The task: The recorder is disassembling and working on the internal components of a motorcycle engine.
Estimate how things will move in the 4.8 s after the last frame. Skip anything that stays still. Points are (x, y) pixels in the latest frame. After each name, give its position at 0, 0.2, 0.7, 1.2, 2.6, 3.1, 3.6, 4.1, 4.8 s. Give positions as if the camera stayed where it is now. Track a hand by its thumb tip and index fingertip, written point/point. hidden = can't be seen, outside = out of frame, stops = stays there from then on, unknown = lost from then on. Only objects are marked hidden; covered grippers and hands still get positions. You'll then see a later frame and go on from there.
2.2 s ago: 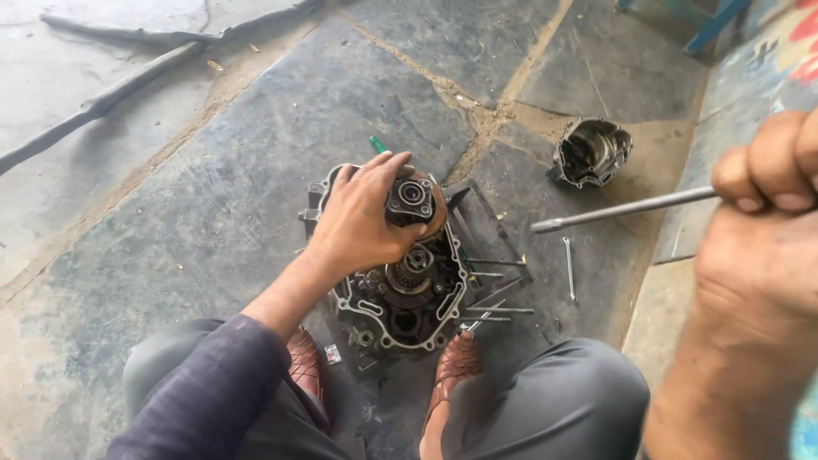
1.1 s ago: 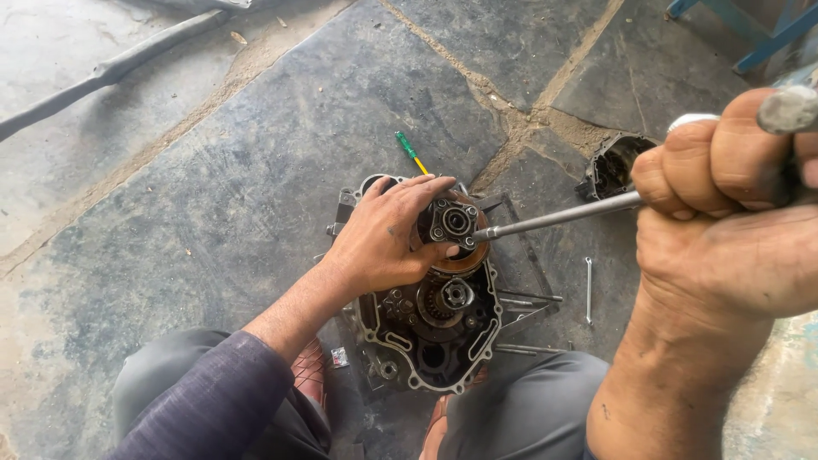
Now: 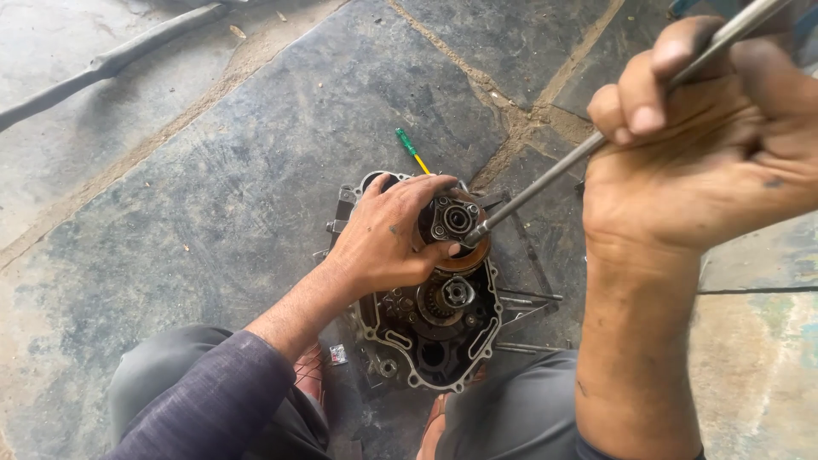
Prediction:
T-handle socket wrench: (601, 139) (599, 152) (618, 160) (626, 148) (630, 144) (628, 166) (618, 144) (617, 161) (629, 154)
right hand: (803, 115)/(683, 109) outside/(714, 84) outside/(741, 93) (769, 61)/(698, 103) outside/(751, 55) (801, 25)/(743, 45) (813, 39)/(776, 54) (810, 56)/(720, 89) (799, 74)/(718, 90)

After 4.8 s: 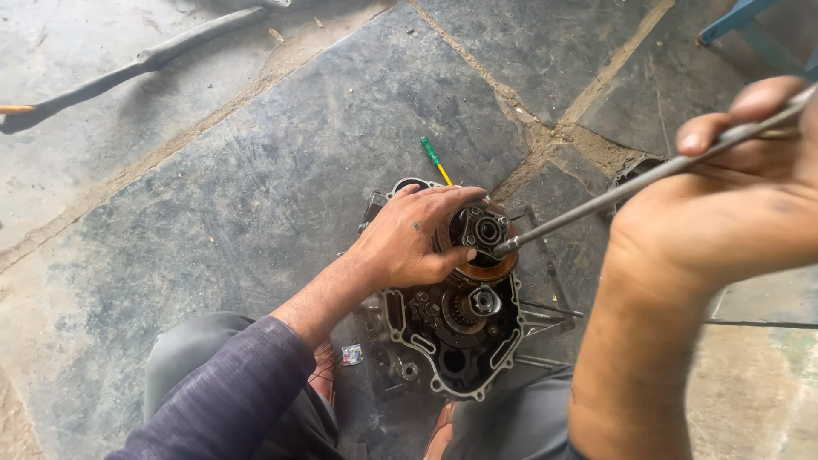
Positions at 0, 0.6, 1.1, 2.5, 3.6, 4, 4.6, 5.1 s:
T-handle socket wrench: (665, 169) (666, 181) (647, 162) (641, 163) (663, 186) (666, 181) (710, 171) (699, 178)
right hand: outside/(758, 114) outside/(795, 87) (806, 75)/(752, 81) outside/(776, 63) outside/(801, 116) outside outside/(759, 75) outside/(774, 79)

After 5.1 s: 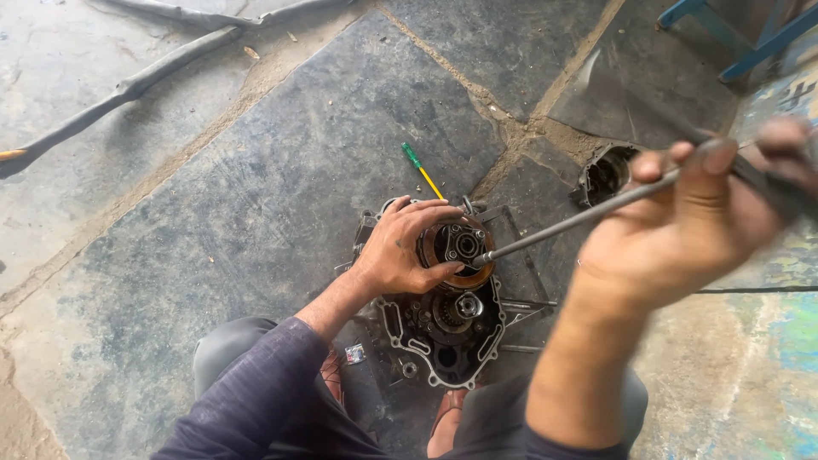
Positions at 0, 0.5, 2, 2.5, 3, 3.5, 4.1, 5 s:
T-handle socket wrench: (633, 195) (642, 191) (563, 167) (569, 134) (534, 151) (569, 121) (525, 168) (562, 159)
left hand: (452, 270)/(458, 210) (453, 272)/(458, 212) (454, 270)/(460, 215) (480, 235)/(474, 178) outside/(578, 27) (651, 171)/(586, 77) (530, 64)/(552, 61) (650, 149)/(605, 76)
right hand: (749, 181)/(682, 114) (780, 160)/(668, 115) (750, 60)/(694, 80) (606, 56)/(616, 42) (554, 88)/(571, 79) (601, 17)/(567, 18) (538, 91)/(589, 63) (604, 17)/(566, 61)

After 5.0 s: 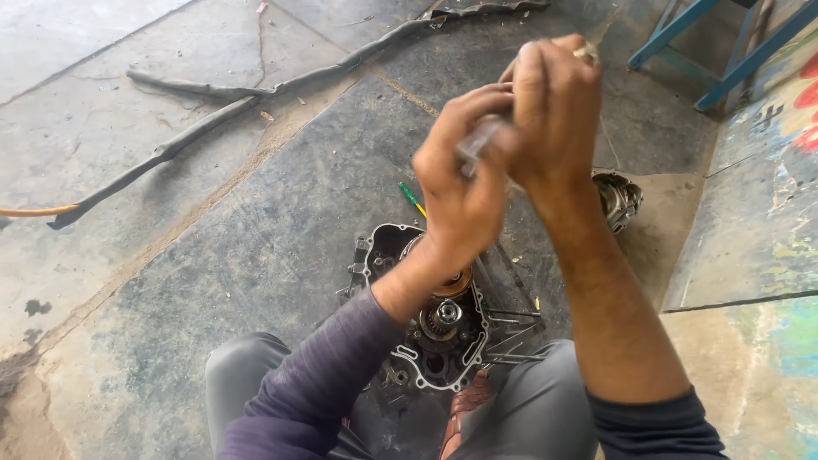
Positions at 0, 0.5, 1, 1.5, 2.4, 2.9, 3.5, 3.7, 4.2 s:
T-handle socket wrench: (492, 160) (495, 135) (505, 133) (526, 153) (527, 161) (518, 154) (522, 167) (528, 170) (515, 162)
left hand: (522, 136)/(501, 96) (492, 98)/(510, 135) (495, 108)/(493, 157) (515, 147)/(506, 193) (510, 159)/(495, 201) (504, 164)/(488, 206) (501, 173)/(482, 212) (504, 174)/(482, 212) (491, 178)/(491, 211)
right hand: (507, 60)/(496, 93) (506, 63)/(502, 77) (547, 62)/(546, 62) (519, 120)/(581, 127) (565, 144)/(566, 113) (528, 138)/(602, 137) (530, 109)/(596, 147) (527, 139)/(538, 103) (565, 93)/(547, 90)

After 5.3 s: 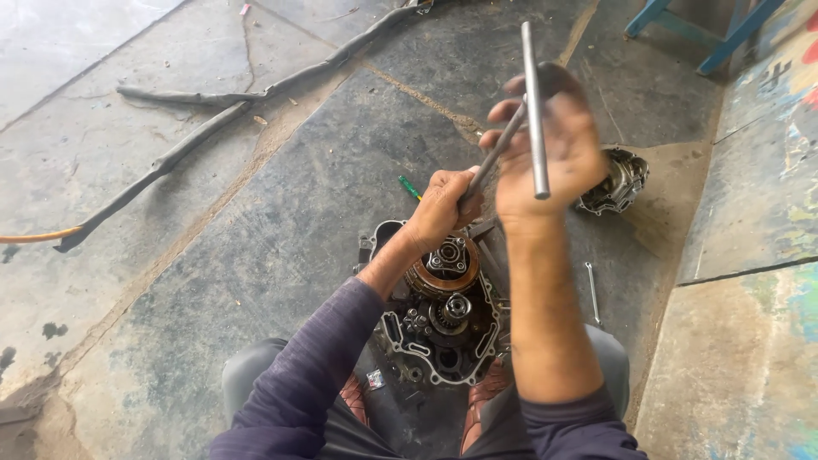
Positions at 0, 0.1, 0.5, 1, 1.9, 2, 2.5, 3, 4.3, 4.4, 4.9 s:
T-handle socket wrench: (501, 144) (489, 145) (475, 140) (487, 139) (486, 145) (487, 145) (480, 145) (491, 147) (481, 141) (490, 148) (475, 140)
left hand: (470, 166)/(462, 206) (469, 166)/(457, 206) (463, 171)/(452, 203) (460, 168)/(448, 206) (463, 169)/(480, 168) (464, 170)/(478, 184) (447, 163)/(469, 194) (457, 166)/(462, 205) (447, 157)/(450, 199) (448, 160)/(456, 199) (446, 159)/(449, 205)
right hand: (545, 89)/(554, 62) (581, 72)/(524, 55) (502, 55)/(507, 41) (555, 66)/(495, 56) (511, 111)/(532, 76) (523, 86)/(496, 73) (536, 103)/(507, 73) (524, 97)/(532, 102) (501, 75)/(514, 78) (502, 83)/(511, 89) (529, 78)/(476, 61)

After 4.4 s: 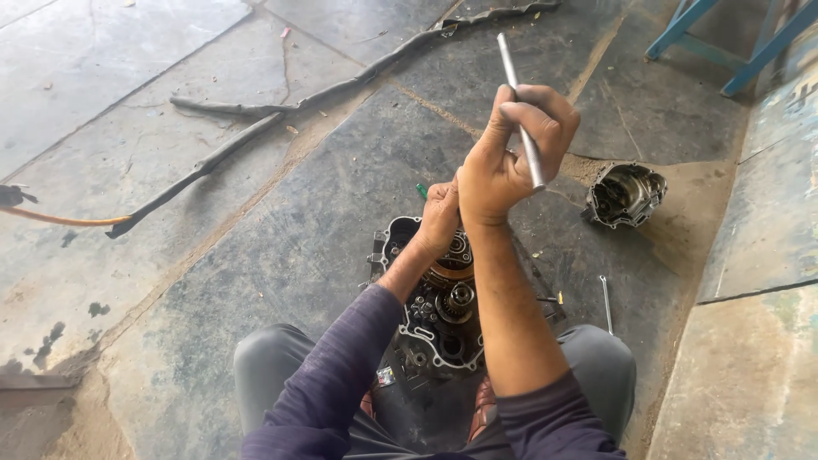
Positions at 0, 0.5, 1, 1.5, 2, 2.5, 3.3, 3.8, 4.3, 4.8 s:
T-handle socket wrench: (492, 156) (478, 148) (474, 142) (471, 155) (474, 147) (463, 150) (524, 134) (512, 163) (496, 168) (508, 172)
left hand: (457, 170)/(465, 206) (455, 169)/(458, 211) (447, 166)/(469, 191) (452, 170)/(450, 214) (444, 169)/(461, 206) (452, 171)/(462, 167) (481, 213)/(491, 196) (479, 231)/(479, 212) (472, 229)/(471, 214) (479, 230)/(482, 214)
right hand: (496, 94)/(504, 99) (519, 89)/(474, 76) (483, 76)/(497, 91) (526, 93)/(479, 99) (480, 73)/(511, 84) (466, 83)/(464, 91) (564, 89)/(590, 77) (564, 113)/(543, 94) (518, 121)/(501, 119) (531, 142)/(536, 108)

